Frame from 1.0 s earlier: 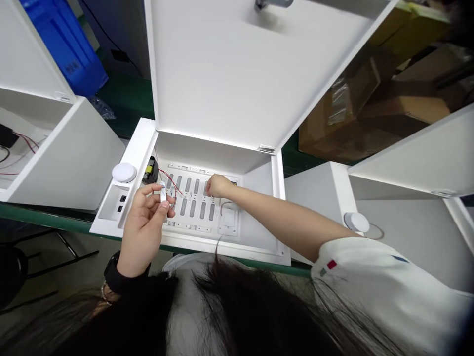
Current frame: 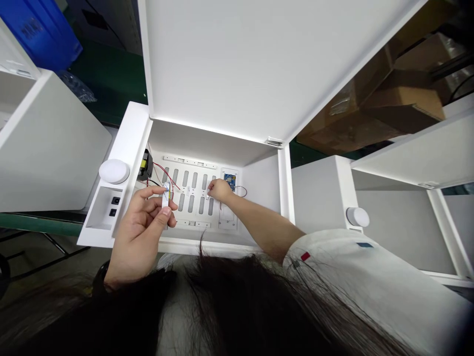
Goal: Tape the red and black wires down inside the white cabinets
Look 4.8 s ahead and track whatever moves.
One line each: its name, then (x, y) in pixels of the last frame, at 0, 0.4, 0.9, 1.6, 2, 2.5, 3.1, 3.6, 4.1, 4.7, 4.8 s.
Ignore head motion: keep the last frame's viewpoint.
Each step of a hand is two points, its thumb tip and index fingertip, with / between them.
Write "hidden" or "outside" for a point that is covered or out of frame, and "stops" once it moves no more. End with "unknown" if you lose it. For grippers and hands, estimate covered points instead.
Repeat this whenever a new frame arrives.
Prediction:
roll of 3M tape: (167, 195) (166, 196) (166, 196) (166, 197) (165, 197) (161, 192) (123, 219) (66, 274) (88, 291) (87, 268) (76, 270)
left hand: (171, 206)/(165, 191) (170, 207)/(165, 192) (171, 206)/(166, 191) (171, 206)/(165, 191) (169, 204)/(165, 185) (162, 206)/(140, 176) (141, 208)/(133, 173) outside/(50, 158) (124, 243)/(88, 206) (56, 192)/(113, 170) (60, 190)/(107, 176)
right hand: (210, 195)/(209, 191) (210, 194)/(208, 191) (209, 189)/(211, 186) (207, 205)/(213, 194) (227, 185)/(219, 175) (223, 183)/(217, 176) (211, 191)/(209, 190) stops

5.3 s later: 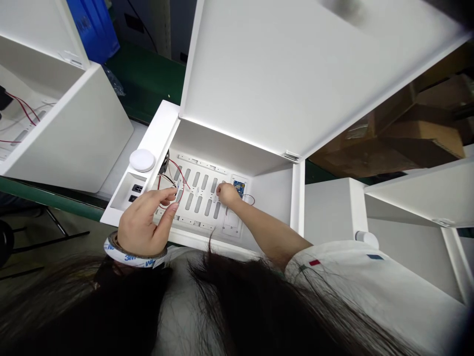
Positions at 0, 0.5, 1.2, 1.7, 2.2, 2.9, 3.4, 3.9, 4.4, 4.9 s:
left hand: (174, 205)/(176, 189) (171, 206)/(173, 188) (188, 213)/(185, 189) (170, 194)/(172, 189) stops
right hand: (222, 195)/(218, 195) (222, 194)/(219, 197) (203, 201)/(202, 204) (204, 184)/(202, 182) (202, 189)/(198, 189) stops

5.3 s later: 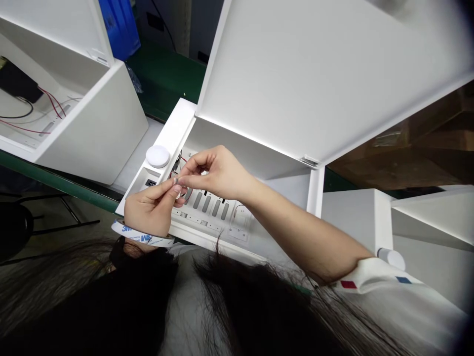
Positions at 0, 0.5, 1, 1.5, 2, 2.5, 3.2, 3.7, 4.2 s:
right hand: (179, 177)/(180, 179) (197, 177)/(193, 176) (194, 180)/(192, 179) (193, 179)/(191, 180) (193, 179)/(192, 181) (195, 180)/(192, 180) (194, 180)/(193, 177) (195, 181)/(190, 179) (194, 182)/(190, 182)

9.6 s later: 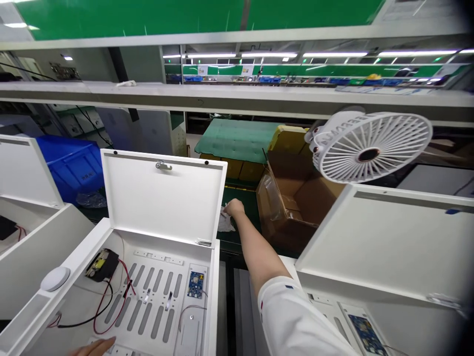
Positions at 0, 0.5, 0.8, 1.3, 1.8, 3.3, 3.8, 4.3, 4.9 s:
bunch of thin white strips: (224, 211) (220, 225) (208, 263) (76, 325) (46, 324) hidden (65, 280) (69, 304) outside

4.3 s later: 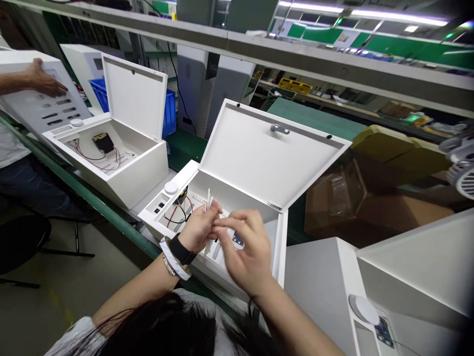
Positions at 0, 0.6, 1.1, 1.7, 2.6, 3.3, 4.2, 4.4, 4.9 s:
roll of 3M tape: (176, 259) (150, 263) (146, 244) (147, 226) (147, 230) (153, 226) stops
bunch of thin white strips: (209, 206) (194, 230) (182, 217) (172, 194) (163, 203) stops
left hand: (217, 212)/(224, 229) (206, 210)/(206, 225) (199, 201)/(200, 212) (184, 182)/(185, 189) (169, 192)/(174, 196) stops
right hand: (216, 229)/(214, 221) (206, 215)/(207, 213) (208, 199)/(205, 201) (210, 202)/(209, 202) (196, 220)/(193, 222) (195, 220)/(192, 222) (193, 221)/(192, 224) (194, 222)/(192, 224) (188, 214)/(187, 215)

